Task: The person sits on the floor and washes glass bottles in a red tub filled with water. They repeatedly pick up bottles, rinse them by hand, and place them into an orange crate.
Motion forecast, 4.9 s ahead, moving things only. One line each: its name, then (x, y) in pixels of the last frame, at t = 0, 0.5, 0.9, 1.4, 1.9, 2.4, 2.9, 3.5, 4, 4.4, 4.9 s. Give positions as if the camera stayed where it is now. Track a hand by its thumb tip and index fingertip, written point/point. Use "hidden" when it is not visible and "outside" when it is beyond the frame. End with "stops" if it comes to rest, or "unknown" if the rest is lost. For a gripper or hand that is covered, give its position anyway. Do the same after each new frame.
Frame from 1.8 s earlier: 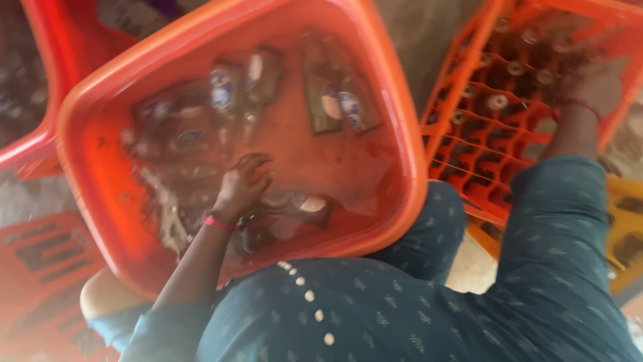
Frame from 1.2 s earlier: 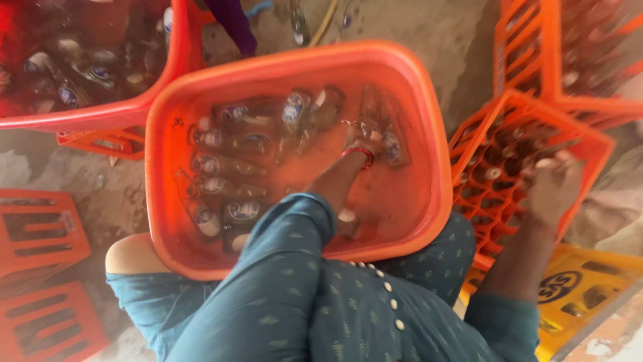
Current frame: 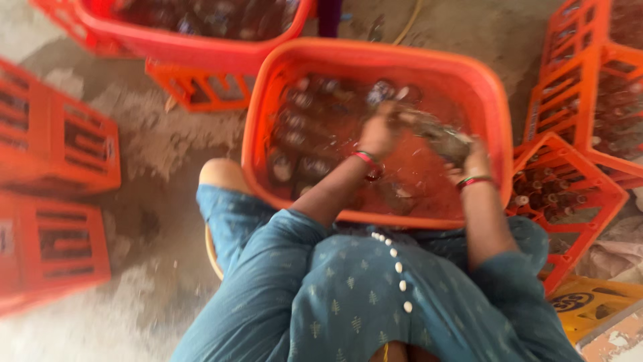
clear glass bottle with blue and white label: (438, 136) (430, 134) (416, 124) (421, 120) (425, 122) (438, 119) (420, 122) (441, 119) stops
left hand: (407, 125)/(399, 112) (392, 109)/(390, 96) (376, 95)/(382, 94) (385, 95)/(381, 90) (379, 95)/(378, 98) (394, 100)/(393, 91) (380, 90)/(365, 90) (380, 107)/(378, 111) (379, 111)/(381, 117) (377, 115)/(378, 121) (374, 115)/(380, 114)
right hand: (470, 134)/(444, 136) (461, 128)/(440, 131) (457, 127)/(456, 123) (467, 122)/(451, 128) (466, 117)/(450, 119) (478, 124)/(452, 128) (464, 118)/(445, 121) (485, 109)/(483, 108) (506, 108)/(486, 105) (501, 109)/(487, 104) (470, 115)/(483, 103)

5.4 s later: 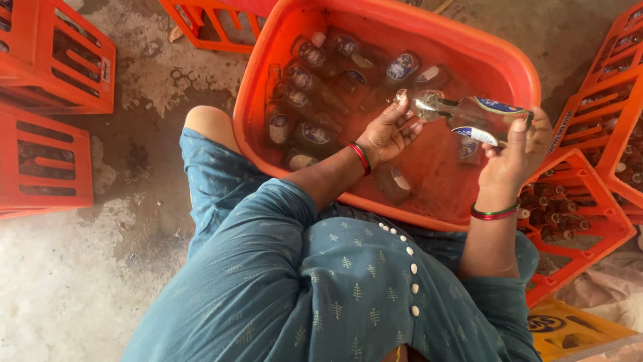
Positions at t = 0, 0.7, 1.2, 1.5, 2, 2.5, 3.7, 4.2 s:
clear glass bottle with blue and white label: (472, 117) (466, 119) (437, 135) (427, 140) (425, 142) (445, 127) (466, 122) (469, 125)
left hand: (403, 102)/(408, 100) (401, 101)/(416, 113) (395, 120)/(395, 115) (397, 125)/(397, 118) (398, 125)/(397, 119) (391, 105)/(400, 116) (399, 111)/(412, 128) (428, 107)/(455, 129)
right hand: (523, 121)/(531, 111) (503, 126)/(533, 113) (474, 139)/(471, 127) (456, 147)/(448, 140) (455, 149)/(446, 144) (486, 123)/(489, 117) (491, 113)/(521, 110) (488, 138)/(528, 126)

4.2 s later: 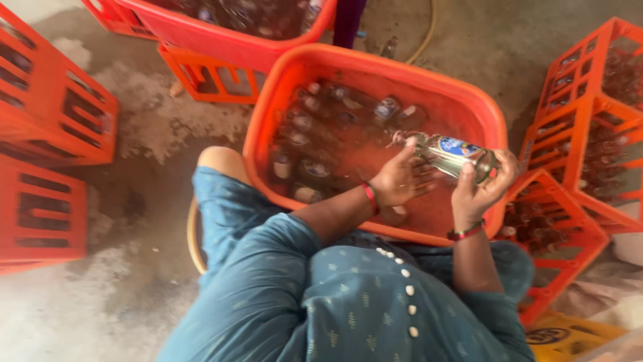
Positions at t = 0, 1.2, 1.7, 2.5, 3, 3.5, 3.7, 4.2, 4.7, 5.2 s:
clear glass bottle with blue and white label: (449, 155) (459, 175) hidden hidden hidden hidden hidden hidden hidden hidden
clear glass bottle with blue and white label: (404, 118) (404, 118) (404, 118) (404, 118) (400, 124) (402, 127) (408, 139) (419, 157) stops
left hand: (410, 140)/(437, 158) (448, 188)/(464, 151) (405, 171)/(403, 155) (380, 168)/(378, 152) (379, 147)/(377, 133) (394, 119)/(389, 110) (385, 119)/(381, 109) (366, 139)/(369, 137) (366, 143)/(370, 147) (368, 145)/(373, 149)
right hand: (467, 165)/(500, 154) (493, 135)/(499, 149) unknown

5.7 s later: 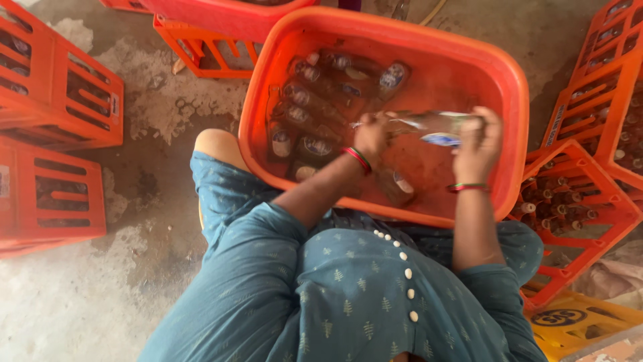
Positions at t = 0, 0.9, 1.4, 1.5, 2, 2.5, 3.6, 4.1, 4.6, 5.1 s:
clear glass bottle with blue and white label: (434, 127) (440, 154) (435, 151) (435, 148) (411, 129) (404, 121) (405, 132) (439, 122) (430, 123) (395, 136)
left hand: (388, 120)/(392, 122) (410, 118)/(410, 117) (415, 119)/(406, 118) (420, 123)/(412, 116) (391, 105)/(396, 98) (380, 102)/(381, 93) (378, 100)/(376, 92) (383, 107)/(392, 103) (379, 107)/(398, 108) (385, 106)/(395, 94)
right hand: (475, 121)/(478, 114) (491, 153)/(471, 160) (483, 149)/(466, 149) (478, 145)/(462, 146) (461, 123)/(445, 127) (463, 130)/(438, 130) (466, 134)/(456, 132) (484, 122)/(498, 111) (470, 128)/(480, 112) (443, 131)/(403, 146)

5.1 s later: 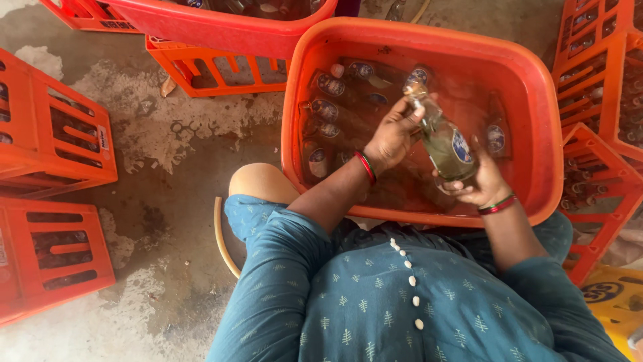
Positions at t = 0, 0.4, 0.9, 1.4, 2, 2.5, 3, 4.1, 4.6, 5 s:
clear glass bottle with blue and white label: (443, 141) (435, 133) (451, 126) (451, 125) (456, 122) (458, 122) (463, 121) (461, 120) (434, 151) (433, 158)
left hand: (418, 109)/(424, 96) (402, 100)/(409, 102) (404, 102)/(416, 109) (405, 102)/(418, 110) (407, 100)/(418, 109) (409, 100)/(420, 111) (412, 100)/(424, 113) (406, 107)/(416, 115) (406, 135)/(402, 132) (407, 139)/(404, 135)
right hand: (476, 130)/(439, 149) (469, 138)/(449, 136) (495, 124)/(484, 127) (496, 122)/(486, 124) (499, 119)/(493, 119) (502, 117)/(496, 117) (505, 115)/(501, 114) (499, 120)/(500, 111) (461, 153)/(453, 147) (458, 158)/(451, 154)

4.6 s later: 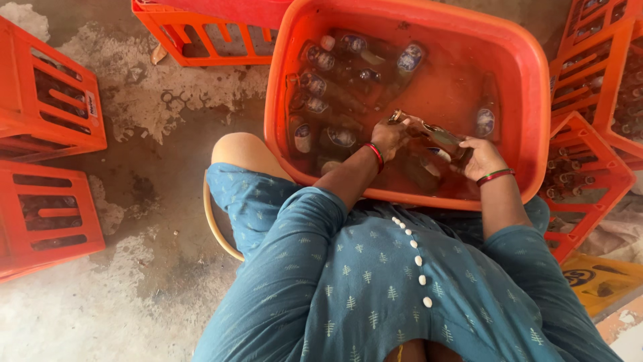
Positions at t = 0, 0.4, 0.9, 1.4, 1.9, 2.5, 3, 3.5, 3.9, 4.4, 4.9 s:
clear glass bottle with blue and white label: (435, 139) (434, 146) (446, 133) (470, 107) (482, 85) (445, 97) (485, 116) (610, 171) (516, 234) hidden hidden
clear glass bottle with blue and white label: (422, 169) (422, 169) (422, 169) (422, 169) (422, 169) (422, 169) (422, 169) (422, 169) (422, 169) (422, 169) (406, 154)
left hand: (407, 121)/(403, 118) (408, 125)/(405, 122) (401, 111)/(407, 116) (407, 91)/(417, 96) (409, 80)/(427, 91) (448, 131)/(415, 65) (464, 157)/(467, 77) (421, 141)/(423, 112) (360, 171)/(361, 143) (352, 155)/(356, 140) (380, 146)/(379, 128)
right hand: (463, 142)/(455, 135) (460, 146)/(452, 142) (479, 132)/(479, 129) (513, 100)/(514, 92) (521, 66)/(528, 61) (473, 112)/(446, 122) (538, 94)/(527, 88) (640, 180)/outside (530, 230)/(537, 235) (511, 239)/(526, 241) (510, 231)/(523, 227)

